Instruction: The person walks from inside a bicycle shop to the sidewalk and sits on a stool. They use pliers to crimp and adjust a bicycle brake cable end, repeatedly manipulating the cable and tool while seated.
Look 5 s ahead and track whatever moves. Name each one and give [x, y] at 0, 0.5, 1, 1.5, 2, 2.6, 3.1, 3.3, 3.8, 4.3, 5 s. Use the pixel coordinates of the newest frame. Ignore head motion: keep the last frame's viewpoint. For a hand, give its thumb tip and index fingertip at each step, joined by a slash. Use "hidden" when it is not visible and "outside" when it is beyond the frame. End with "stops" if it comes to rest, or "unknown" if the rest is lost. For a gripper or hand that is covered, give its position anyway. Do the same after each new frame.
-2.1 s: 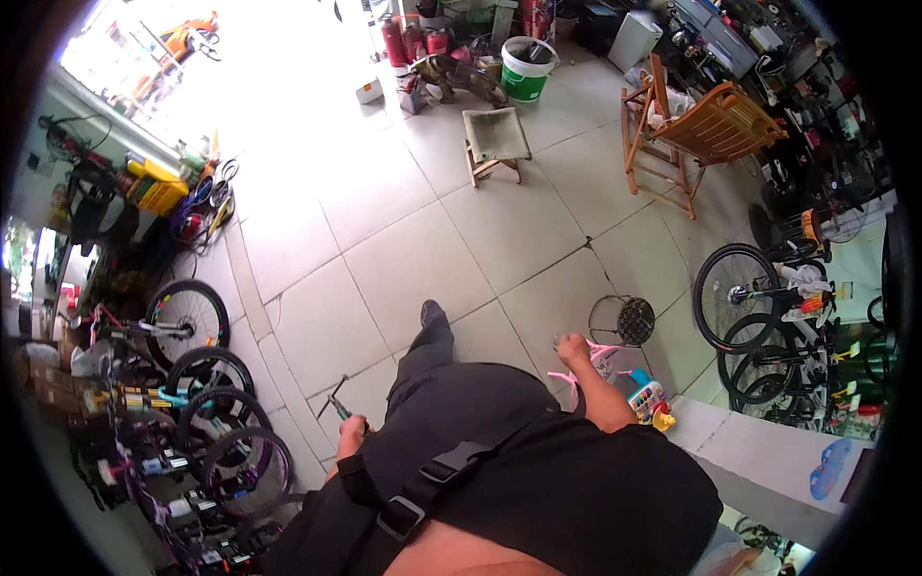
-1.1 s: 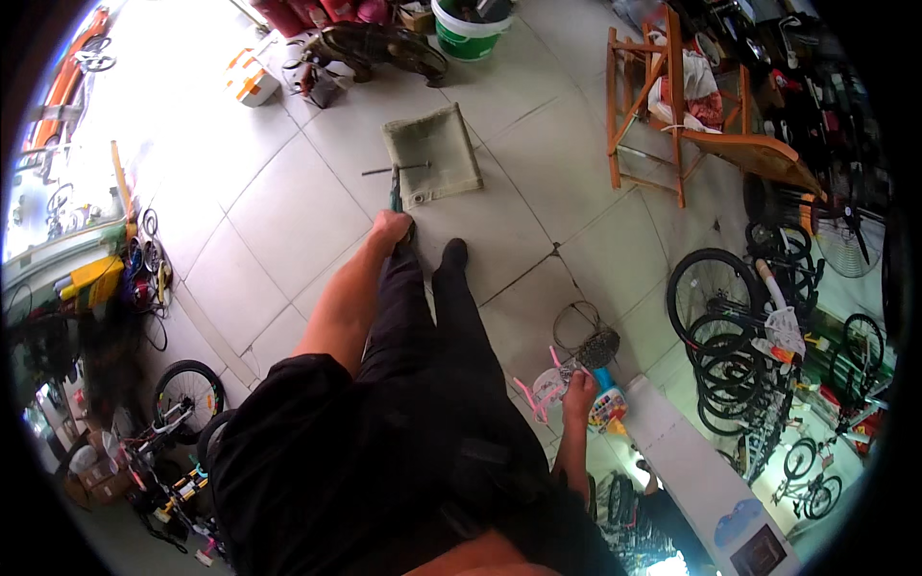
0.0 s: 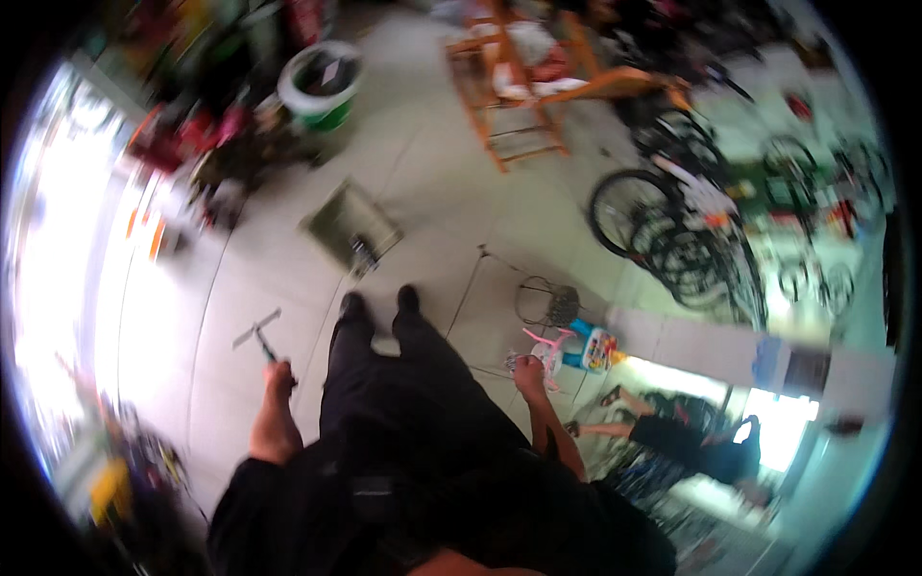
green-handled pliers: [268, 350] [277, 304] [287, 352] [340, 426] [374, 431] [388, 425] [407, 426] [380, 439] [360, 438] [368, 439] [375, 436]
dark metal axle rod: [256, 328] [272, 278] [270, 331] [318, 422] [357, 437] [373, 433] [392, 439] [365, 452] [346, 452] [353, 451] [361, 446]
left hand: [289, 362]/[289, 368] [292, 319]/[285, 321] [314, 369]/[317, 375] [360, 422]/[364, 422] [388, 420]/[391, 417] [397, 409]/[400, 405] [413, 402]/[418, 401] [382, 426]/[386, 421] [368, 418]/[373, 418] [373, 421]/[377, 420] [376, 423]/[382, 423]
right hand: [519, 355]/[520, 362] [500, 369]/[500, 375] [507, 327]/[513, 332] [461, 218]/[465, 218] [368, 223]/[370, 217] [268, 256]/[276, 240] [236, 265]/[242, 252] [240, 249]/[249, 240] [231, 251]/[239, 242] [228, 273]/[238, 263] [216, 281]/[224, 267]

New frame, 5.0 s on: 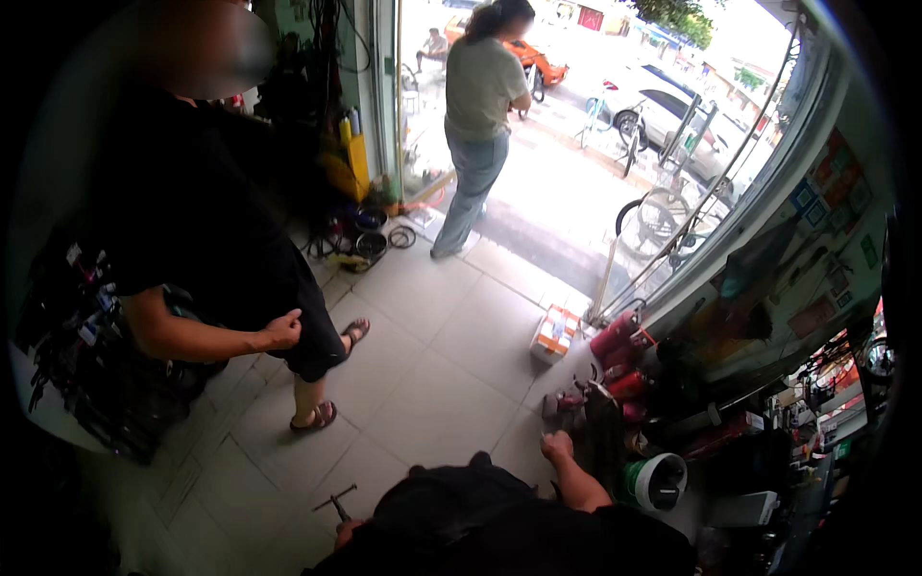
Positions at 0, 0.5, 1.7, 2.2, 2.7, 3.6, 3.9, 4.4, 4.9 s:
green-handled pliers: [344, 516] [336, 475] [380, 382] [386, 313] [410, 278] [441, 222] [447, 210] [487, 208] [507, 185]
dark metal axle rod: [334, 498] [329, 458] [380, 363] [391, 296] [413, 265] [451, 216] [457, 205] [487, 204] [510, 181]
left hand: [359, 523]/[357, 527] [355, 499]/[350, 501] [389, 395]/[390, 401] [393, 325]/[393, 331] [408, 287]/[407, 292] [438, 230]/[436, 231] [449, 218]/[442, 220] [493, 204]/[490, 208] [521, 185]/[519, 190]
right hand: [547, 436]/[552, 440] [563, 458]/[567, 460] [581, 361]/[585, 372] [580, 319]/[584, 334] [587, 281]/[588, 295] [598, 240]/[600, 254] [599, 232]/[602, 245] [630, 195]/[631, 205] [655, 160]/[653, 168]

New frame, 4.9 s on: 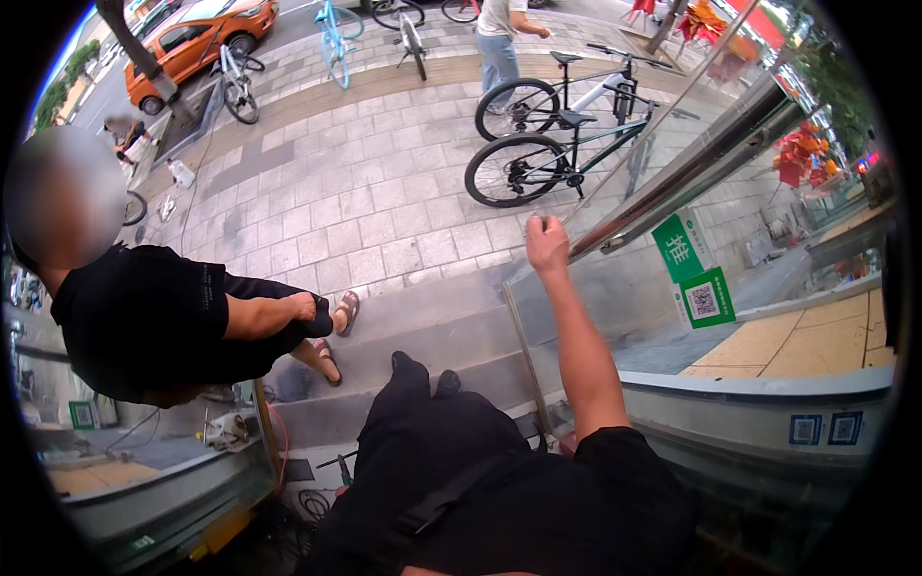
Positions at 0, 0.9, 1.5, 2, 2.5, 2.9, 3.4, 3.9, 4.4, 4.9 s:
green-handled pliers: [346, 477] [314, 395] [320, 389] [310, 354] [293, 351] [253, 327] [216, 303] [182, 293] [156, 285] [154, 297]
dark metal axle rod: [339, 459] [313, 382] [312, 374] [300, 341] [259, 321] [234, 308] [210, 294] [176, 288] [151, 283] [152, 295]
small metal nut: hidden hidden [495, 252] [445, 247] hidden hidden hidden [234, 188] [207, 197] hidden
left hand: [352, 441]/[357, 447] [313, 388]/[320, 394] [334, 401]/[337, 405] [324, 362]/[326, 362] [307, 358]/[307, 361] [262, 331]/[263, 334] [227, 303]/[227, 307] [231, 304]/[232, 307] [162, 281]/[163, 283] [160, 290]/[161, 294]
right hand: [534, 217]/[535, 228] [475, 312]/[487, 318] [487, 236]/[498, 244] [444, 238]/[453, 247] [417, 228]/[428, 234] [369, 240]/[379, 246] [298, 227]/[307, 230] [230, 185]/[239, 185] [203, 193]/[211, 192] [169, 192]/[176, 190]

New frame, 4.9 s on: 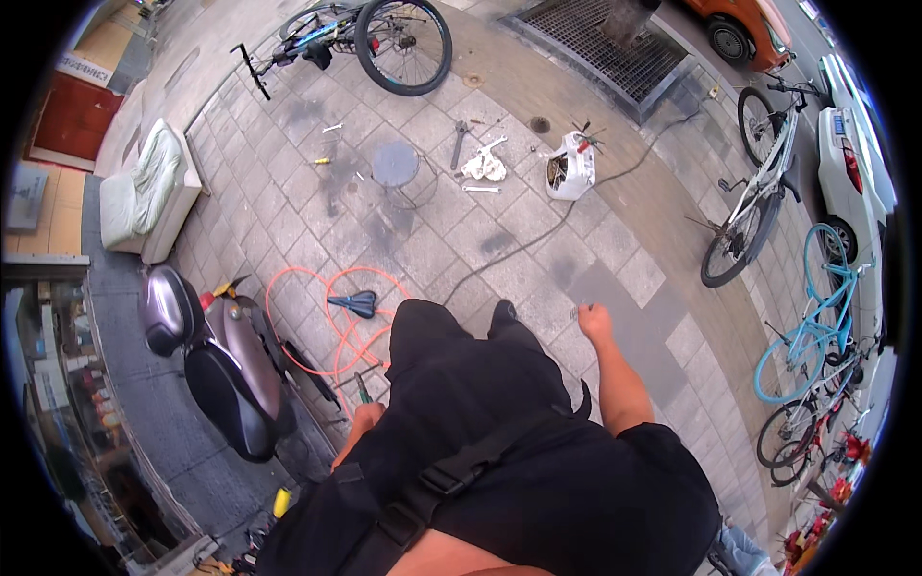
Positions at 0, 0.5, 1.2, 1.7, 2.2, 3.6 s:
green-handled pliers: [364, 395] [313, 238] [392, 69] [441, 111] [454, 132] [487, 119]
dark metal axle rod: [359, 373] [317, 214] [410, 52] [465, 110] [478, 131] [509, 117]
left hand: [385, 412]/[381, 414] [321, 254]/[321, 259] [393, 84]/[388, 86] [435, 119]/[431, 120] [448, 136]/[445, 139] [477, 127]/[475, 127]
right hand: [580, 304]/[589, 312] [541, 282]/[547, 297] [500, 197]/[498, 210] [489, 182]/[487, 191] [499, 202]/[497, 212] [494, 168]/[494, 173]

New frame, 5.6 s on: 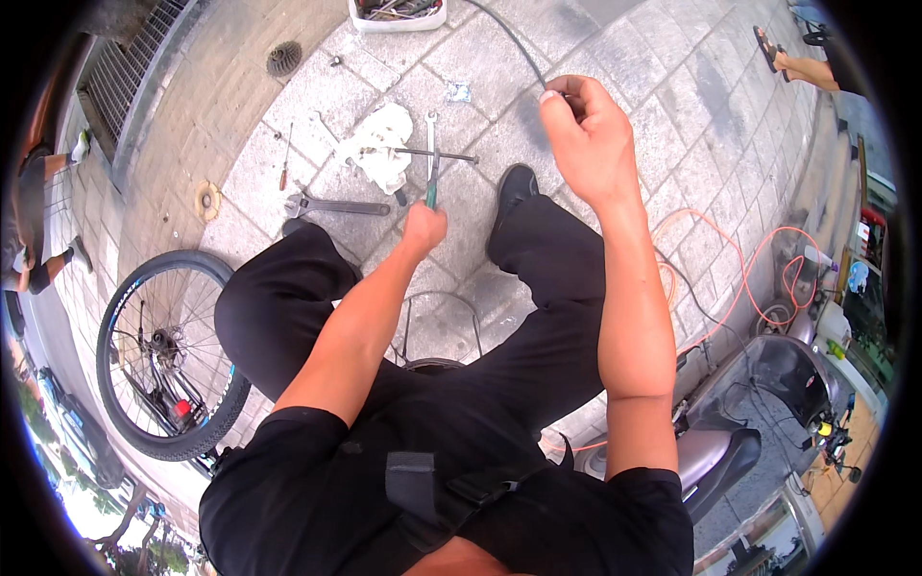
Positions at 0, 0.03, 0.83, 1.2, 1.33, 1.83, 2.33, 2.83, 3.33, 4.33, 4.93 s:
green-handled pliers: [432, 190] [432, 190] [346, 122] [323, 143] [323, 140] [318, 143] [316, 141] [326, 140] [334, 140] [328, 151] [327, 145]
dark metal axle rod: [435, 154] [436, 152] [358, 35] [340, 44] [346, 42] [338, 34] [336, 34] [346, 33] [349, 39] [345, 54] [347, 52]
small metal nut: hidden hidden [466, 56] [437, 74] [452, 79] [450, 74] [443, 66] [449, 69] [446, 69] [437, 83] [433, 76]
left hand: [442, 211]/[434, 213] [443, 209]/[434, 210] [375, 150]/[360, 143] [348, 164]/[339, 154] [343, 159]/[335, 146] [329, 161]/[320, 144] [332, 162]/[326, 145] [344, 169]/[339, 152] [351, 172]/[349, 156] [347, 180]/[343, 165] [339, 177]/[339, 161]
right hand: [553, 97]/[554, 92] [555, 92]/[554, 90] [474, 58]/[467, 67] [439, 77]/[445, 81] [458, 50]/[423, 110] [474, 26]/[439, 113] [463, 49]/[444, 82] [444, 68]/[458, 58] [431, 79]/[458, 77] [432, 76]/[436, 93] [428, 75]/[440, 97]

